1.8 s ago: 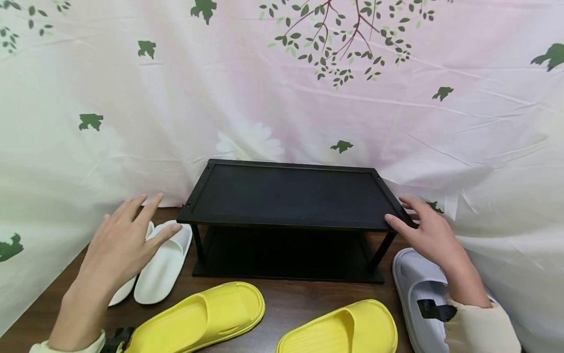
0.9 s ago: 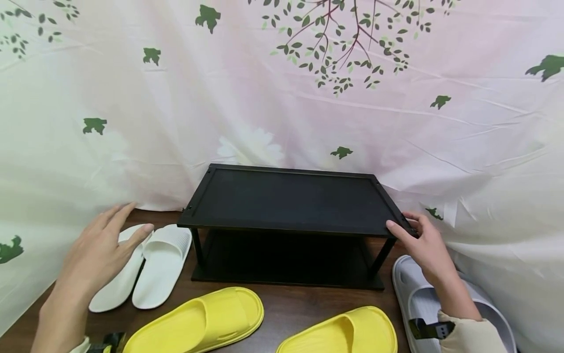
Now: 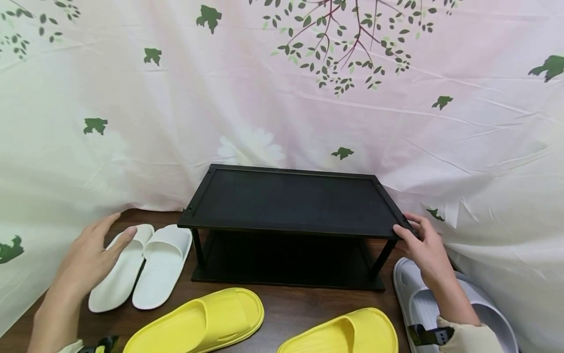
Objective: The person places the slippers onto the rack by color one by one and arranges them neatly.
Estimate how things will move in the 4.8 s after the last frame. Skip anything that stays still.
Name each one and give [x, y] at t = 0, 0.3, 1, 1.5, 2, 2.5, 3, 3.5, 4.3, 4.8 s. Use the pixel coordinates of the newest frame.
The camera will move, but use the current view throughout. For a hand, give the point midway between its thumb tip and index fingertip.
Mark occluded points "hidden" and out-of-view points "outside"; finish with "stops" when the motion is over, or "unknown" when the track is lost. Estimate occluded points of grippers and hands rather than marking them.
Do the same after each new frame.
left hand: [124, 221] [120, 225] [114, 233] [115, 240] [116, 244] [115, 250] [104, 255] [102, 259] stops

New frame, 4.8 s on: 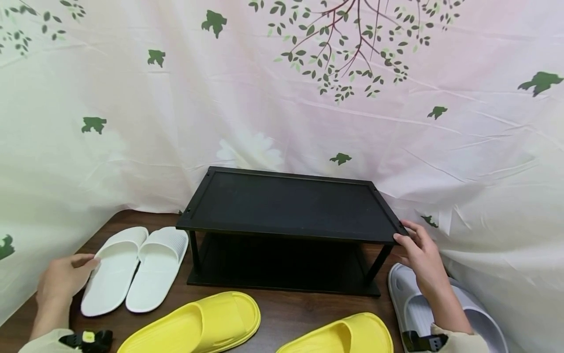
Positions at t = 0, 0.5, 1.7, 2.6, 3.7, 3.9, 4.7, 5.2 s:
white slipper: [115, 271] [111, 266] [118, 236] [133, 218] [158, 199] [162, 198] [186, 194] [201, 191]
left hand: [92, 261] [84, 255] [89, 222] [105, 203] [133, 182] [139, 180] [168, 176] [186, 173]
right hand: [406, 226] [407, 228] [411, 233] stops

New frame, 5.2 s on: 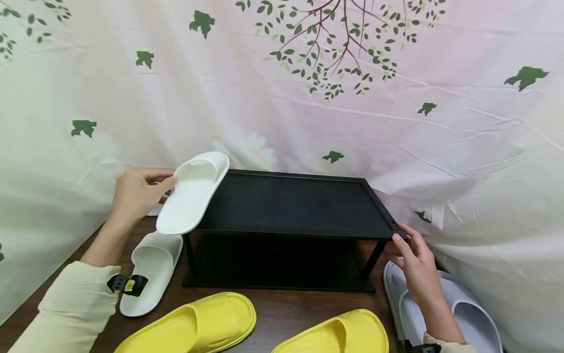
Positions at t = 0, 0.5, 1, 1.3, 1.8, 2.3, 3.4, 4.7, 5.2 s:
white slipper: [193, 192] [202, 192] [210, 194] [211, 195] stops
left hand: [177, 175] [186, 176] [194, 178] [196, 179] [200, 179] [197, 182] [135, 220] [130, 255] [138, 254]

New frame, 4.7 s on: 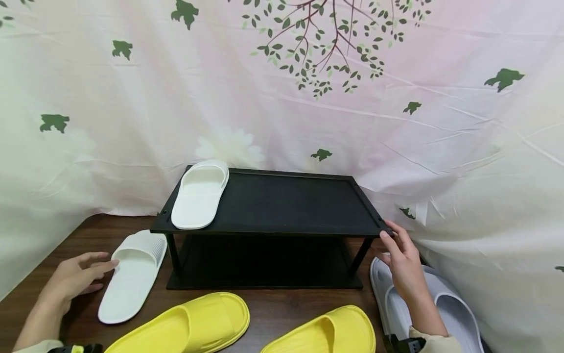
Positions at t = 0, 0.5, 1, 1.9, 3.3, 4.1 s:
white slipper: [133, 276] [133, 275] [133, 275] [128, 265] [116, 237] [122, 216]
left hand: [109, 258] [118, 257] [115, 258] [108, 247] [90, 217] [94, 197]

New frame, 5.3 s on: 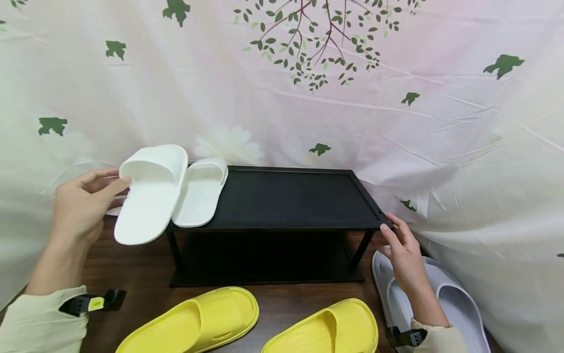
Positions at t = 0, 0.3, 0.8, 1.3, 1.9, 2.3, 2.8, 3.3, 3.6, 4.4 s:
white slipper: [152, 193] [164, 191] [179, 186] [204, 186] [228, 188] [241, 189] [252, 191] [254, 191] stops
left hand: [126, 176] [138, 172] [156, 165] [185, 162] [211, 163] [223, 165] [236, 169] [238, 173] stops

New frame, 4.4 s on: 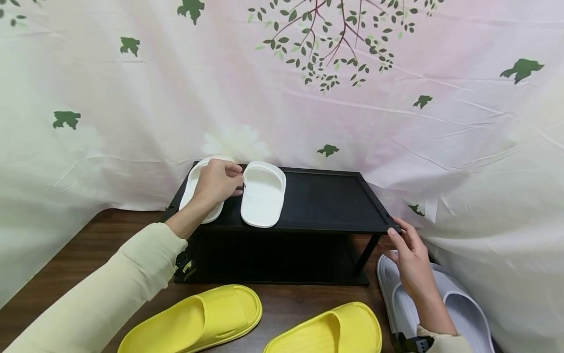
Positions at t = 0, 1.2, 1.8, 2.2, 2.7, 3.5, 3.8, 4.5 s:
left hand: [246, 174] [230, 192] [174, 209] [155, 233] [157, 263] [151, 300] [151, 313] [152, 318]

